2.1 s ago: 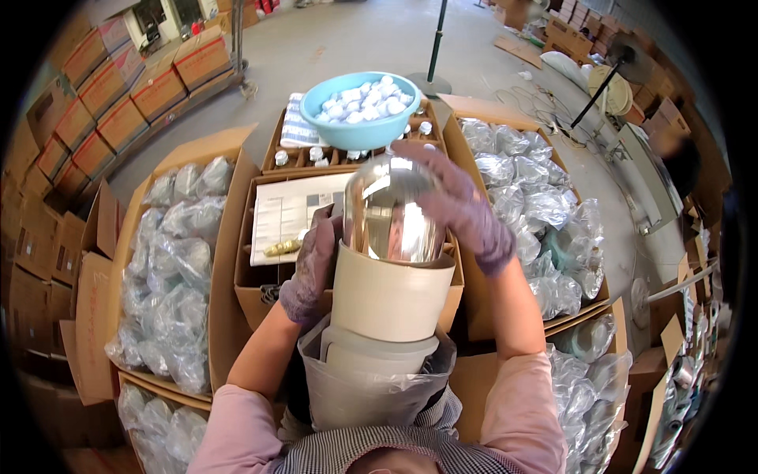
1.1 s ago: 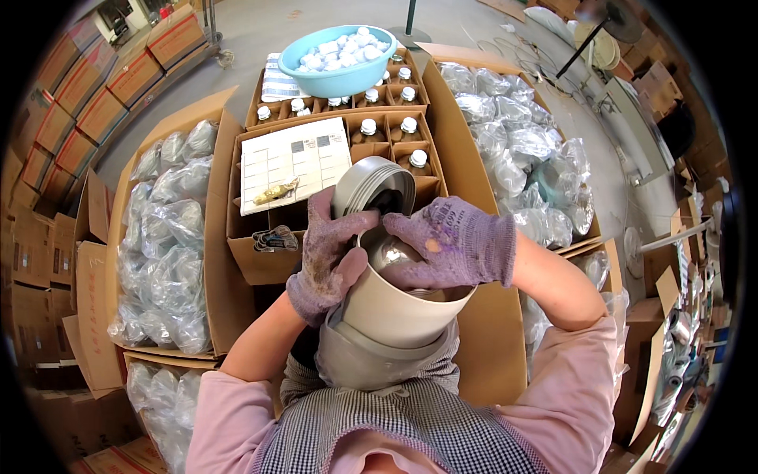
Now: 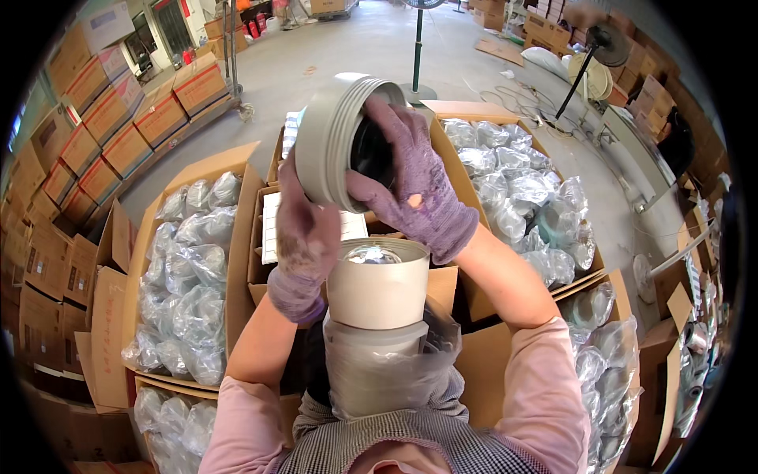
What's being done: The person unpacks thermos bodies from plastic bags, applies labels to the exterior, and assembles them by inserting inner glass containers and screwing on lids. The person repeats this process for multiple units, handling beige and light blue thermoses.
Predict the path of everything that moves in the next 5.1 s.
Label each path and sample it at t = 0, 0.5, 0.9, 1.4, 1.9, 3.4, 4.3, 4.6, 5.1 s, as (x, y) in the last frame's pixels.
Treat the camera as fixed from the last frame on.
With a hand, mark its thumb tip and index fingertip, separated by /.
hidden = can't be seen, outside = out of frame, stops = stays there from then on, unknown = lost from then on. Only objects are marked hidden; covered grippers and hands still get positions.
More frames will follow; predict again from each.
beige thermos body: (375, 315) (375, 315) (375, 315) (378, 316) (379, 320) (378, 317) (368, 324) (386, 325) (408, 353)
gray threaded thermos cap: (349, 142) (382, 151) (363, 199) (384, 243) (380, 242) (374, 243) (358, 257) (393, 258) (429, 291)
clear plastic bag of beige thermos: (388, 367) (388, 367) (388, 367) (388, 367) (388, 367) (388, 367) (388, 367) (388, 367) (378, 404)
left hand: (348, 191)/(311, 138) (384, 224)/(383, 156) (320, 223)/(331, 189) (358, 264)/(382, 236) (331, 237)/(360, 224) (327, 222)/(343, 203) (313, 244)/(337, 251) (368, 250)/(376, 239) (381, 298)/(398, 267)
right hand: (347, 192)/(369, 99) (361, 168)/(361, 137) (440, 156)/(410, 169) (405, 207)/(372, 220) (449, 205)/(404, 220) (433, 216)/(396, 201) (368, 265)/(363, 244) (411, 270)/(389, 242) (443, 298)/(425, 272)

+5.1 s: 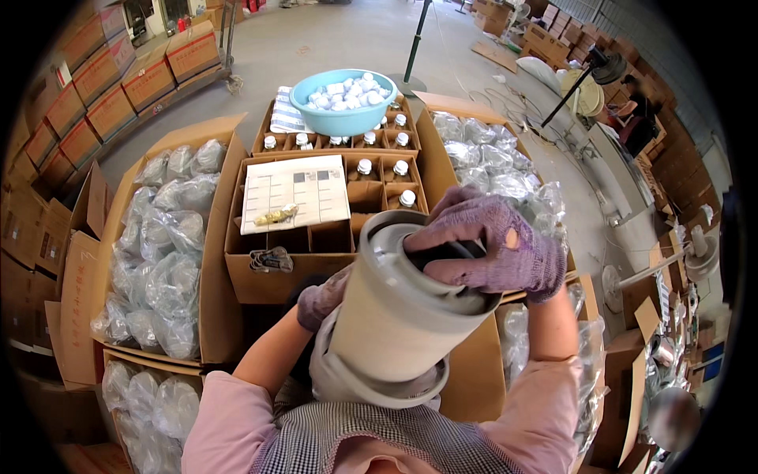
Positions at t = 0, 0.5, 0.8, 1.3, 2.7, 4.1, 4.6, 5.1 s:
beige thermos body: (397, 326) (391, 339) (391, 329) (434, 332) (519, 298) hidden hidden hidden
gray threaded thermos cap: (426, 263) (431, 266) (423, 253) (468, 222) (519, 288) hidden hidden hidden
clear plastic bag of beige thermos: (361, 379) (368, 395) (356, 374) (491, 362) (527, 299) hidden hidden hidden
light blue thermos: hidden hidden hidden hidden hidden (472, 262) (378, 292) (355, 275)
clear plastic bag of blue thermos: hidden hidden hidden hidden hidden (466, 266) (376, 295) (356, 342)
left hand: (371, 271)/(387, 243) (341, 307)/(343, 273) (319, 282)/(318, 272) (330, 272)/(331, 219) (516, 348)/(515, 345) (463, 256)/(484, 277) (349, 277)/(346, 251) (334, 386)/(336, 380)
right hand: (440, 270)/(423, 245) (444, 279)/(421, 251) (449, 246)/(420, 231) (453, 266)/(456, 251) (527, 324)/(525, 325) (458, 337)/(468, 323) (433, 203)/(410, 218) (371, 216)/(367, 208)

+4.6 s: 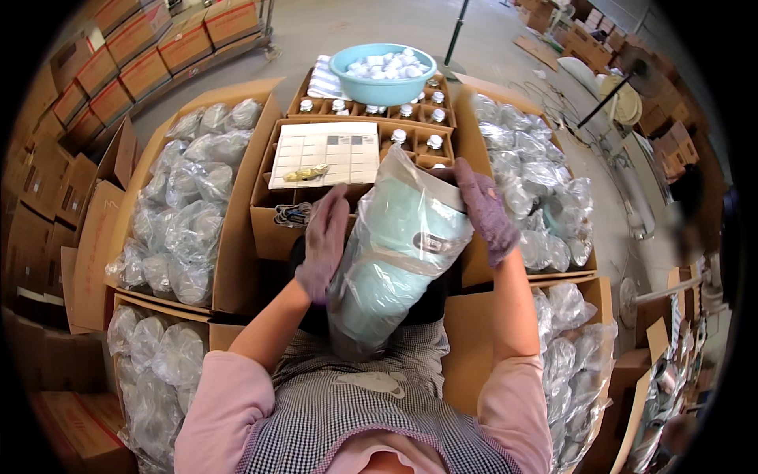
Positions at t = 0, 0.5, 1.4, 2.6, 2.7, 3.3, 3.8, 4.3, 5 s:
light blue thermos: (397, 249) (376, 224) (388, 223) (395, 238) (391, 242) (417, 265) (401, 247) stops
clear plastic bag of blue thermos: (394, 252) (369, 301) (372, 310) (372, 310) (371, 311) (349, 315) (375, 323) (366, 308) (366, 308)
small yellow scraper knife: (304, 174) (304, 174) (296, 142) hidden hidden (352, 233) (370, 286) hidden hidden
dark brand label: (434, 243) (434, 243) (434, 243) (376, 272) (333, 196) (295, 212) stops
blue and white barcode sticker: hidden hidden hidden hidden hidden (406, 205) (406, 205) (406, 205) (419, 215)
left hand: (369, 232)/(369, 206) (341, 346)/(344, 340) (298, 151)/(302, 143) (351, 236)/(338, 228) (316, 200)/(299, 204) (360, 235)/(362, 216) (383, 285)/(370, 259) (379, 204)/(376, 197) (401, 225)/(379, 233)
right hand: (459, 161)/(436, 177) (397, 166)/(393, 161) (419, 163)/(423, 156) (428, 167)/(426, 161) (439, 171)/(431, 164) (531, 184)/(501, 207) (479, 143)/(451, 150) (456, 157)/(432, 173) (451, 160)/(428, 176)

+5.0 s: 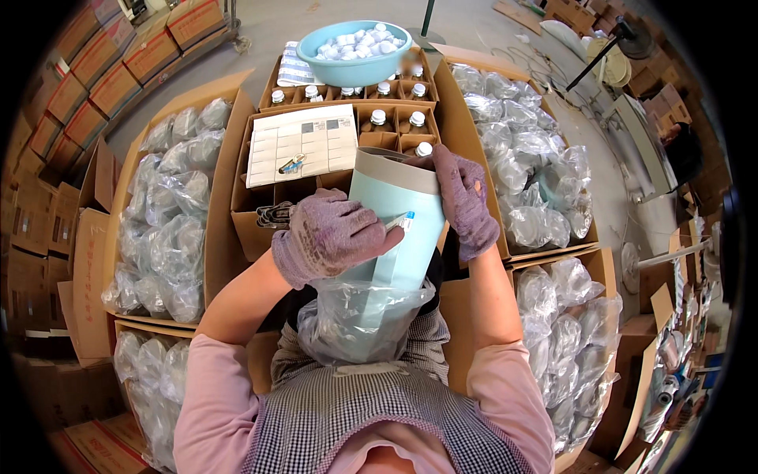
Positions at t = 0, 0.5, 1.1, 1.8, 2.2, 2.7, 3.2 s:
blue and white barcode sticker: (400, 222) (321, 191) hidden hidden hidden hidden hidden
left hand: (384, 226)/(359, 240) (310, 197)/(297, 199) (286, 211)/(265, 226) (369, 197)/(373, 182) (379, 191)/(387, 177) (369, 213)/(389, 187) (360, 210)/(371, 206)
right hand: (433, 148)/(410, 166) (436, 145)/(415, 163) (444, 145)/(421, 164) (417, 144)/(409, 154) (404, 155)/(399, 137) (400, 165)/(399, 136) (403, 163)/(401, 133)

